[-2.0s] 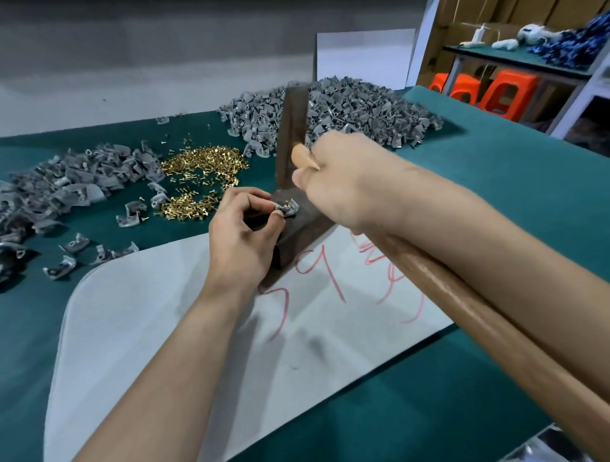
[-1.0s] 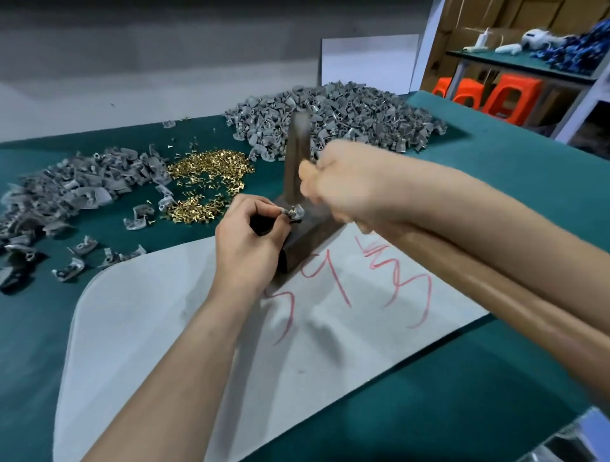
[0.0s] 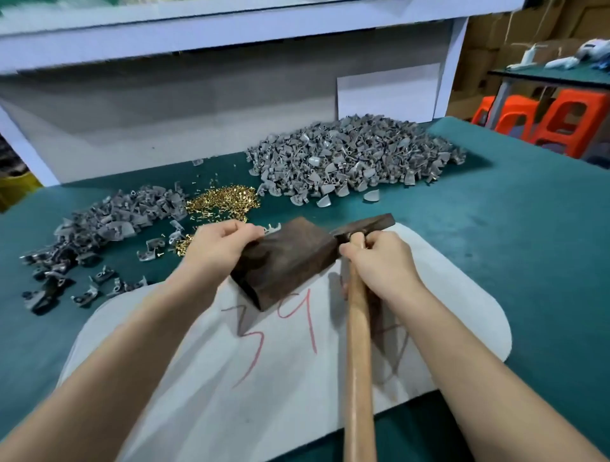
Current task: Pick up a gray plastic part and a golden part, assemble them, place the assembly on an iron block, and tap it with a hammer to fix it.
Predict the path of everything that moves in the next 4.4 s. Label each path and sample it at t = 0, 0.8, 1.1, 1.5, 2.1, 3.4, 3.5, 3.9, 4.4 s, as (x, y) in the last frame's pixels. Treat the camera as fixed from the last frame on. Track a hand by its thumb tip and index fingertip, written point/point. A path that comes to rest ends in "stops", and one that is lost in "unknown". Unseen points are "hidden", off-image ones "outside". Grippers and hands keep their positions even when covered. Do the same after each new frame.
wooden-handled hammer: (358, 329) (367, 320) (368, 323) (369, 325) (369, 327) (346, 351) stops
gray plastic part: hidden hidden hidden hidden hidden hidden hidden (249, 242) (289, 240)
left hand: (266, 229)/(268, 241) (157, 225)/(157, 233) (156, 234)/(172, 235) (160, 245)/(155, 243) (208, 249)/(214, 242) (282, 245)/(291, 248) (281, 244)/(289, 248) (251, 259)/(254, 237) (290, 247)/(293, 225)
right hand: (344, 246)/(361, 260) (346, 244)/(364, 244) (347, 245)/(365, 243) (348, 245)/(365, 245) (349, 246)/(365, 247) (285, 248)/(281, 237) (286, 248)/(282, 240) (300, 236)/(297, 237) (301, 237)/(297, 237)

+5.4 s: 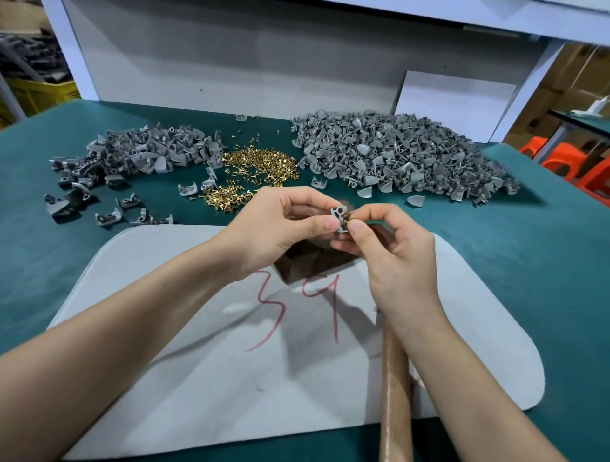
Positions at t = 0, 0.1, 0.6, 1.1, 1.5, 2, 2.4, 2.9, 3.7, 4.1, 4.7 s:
right hand: (350, 220)/(349, 220) (350, 223)/(349, 222) (346, 222)/(345, 220) (342, 224)/(342, 217) (343, 225)/(341, 222) (345, 223)/(345, 223) (345, 224)/(346, 225) (344, 224)/(346, 225) (342, 227)/(343, 226) (340, 227)/(342, 226) (369, 212)/(358, 212)

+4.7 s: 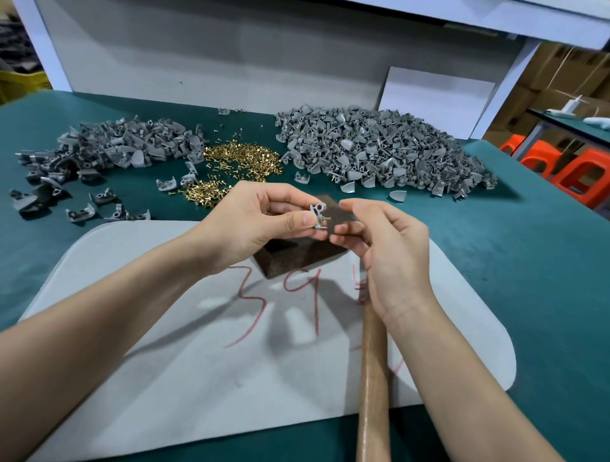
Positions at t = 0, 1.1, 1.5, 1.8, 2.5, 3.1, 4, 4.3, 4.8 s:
wooden-handled hammer: (375, 335) (444, 311) (406, 292) (365, 281) (361, 302) (288, 188) (400, 288) (398, 304) (394, 290)
gray plastic part: (319, 215) (299, 221) (300, 220) (301, 222) (292, 222) (297, 222) (305, 226) stops
small golden pin: (326, 219) (299, 217) (301, 216) (301, 220) hidden hidden (303, 223) stops
left hand: (312, 222)/(322, 208) (289, 220)/(291, 218) (290, 219)/(291, 216) (289, 223)/(291, 221) (294, 226)/(297, 221) stops
right hand: (349, 206)/(338, 206) (395, 217)/(400, 224) (325, 187)/(335, 201) (320, 205)/(320, 200) (310, 217)/(307, 213) (306, 212)/(303, 208) (332, 194)/(334, 228) (326, 182)/(341, 211) (312, 150)/(324, 181)

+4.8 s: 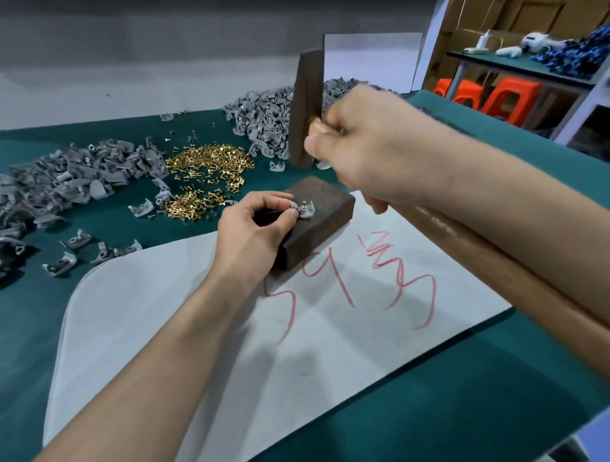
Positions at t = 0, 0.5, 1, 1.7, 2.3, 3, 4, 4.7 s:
wooden-handled hammer: (453, 238) (452, 257) (458, 257) (428, 283) (410, 289) (412, 272) (389, 238) (389, 238)
gray plastic part: (304, 210) (304, 210) (298, 207) (289, 199) (285, 196) (280, 204) (248, 193) (251, 194)
left hand: (294, 212)/(295, 211) (293, 211)/(295, 212) (292, 210)/(293, 208) (287, 197)/(290, 185) (286, 199)/(290, 187) (266, 196)/(281, 186) (233, 187)/(247, 182) (237, 188)/(251, 181)
right hand: (305, 133)/(327, 160) (313, 152)/(338, 178) (352, 137)/(355, 166) (327, 167)/(330, 192) (308, 174)/(324, 199) (360, 196)/(368, 189) (274, 206)/(277, 199) (272, 209)/(273, 208)

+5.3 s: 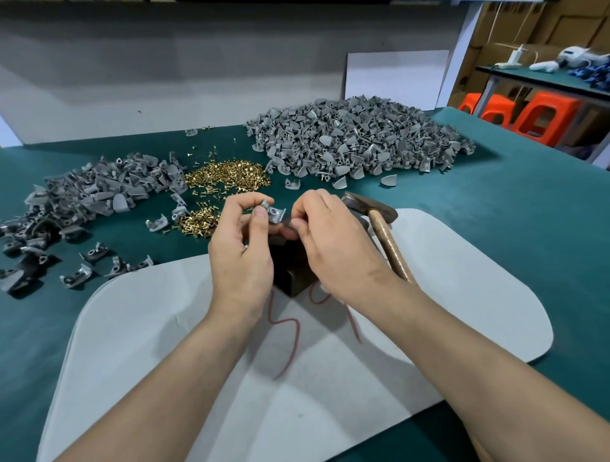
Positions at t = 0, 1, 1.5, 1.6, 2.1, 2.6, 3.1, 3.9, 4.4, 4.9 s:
gray plastic part: (274, 213) (284, 222) (294, 224) (294, 222) (296, 218) (298, 214) (300, 210) (304, 213) stops
left hand: (259, 208)/(271, 199) (273, 212)/(285, 212) (290, 209)/(281, 210) (290, 210)/(287, 201) (299, 219)/(307, 210) (300, 219)/(305, 212) (310, 225)/(301, 188) (314, 229)/(309, 189) stops
right hand: (292, 216)/(293, 220) (291, 220)/(290, 216) (297, 222)/(301, 217) (302, 216)/(306, 213) (303, 220)/(313, 207) (305, 215)/(307, 216) (311, 211)/(315, 214) (314, 216)/(316, 219) stops

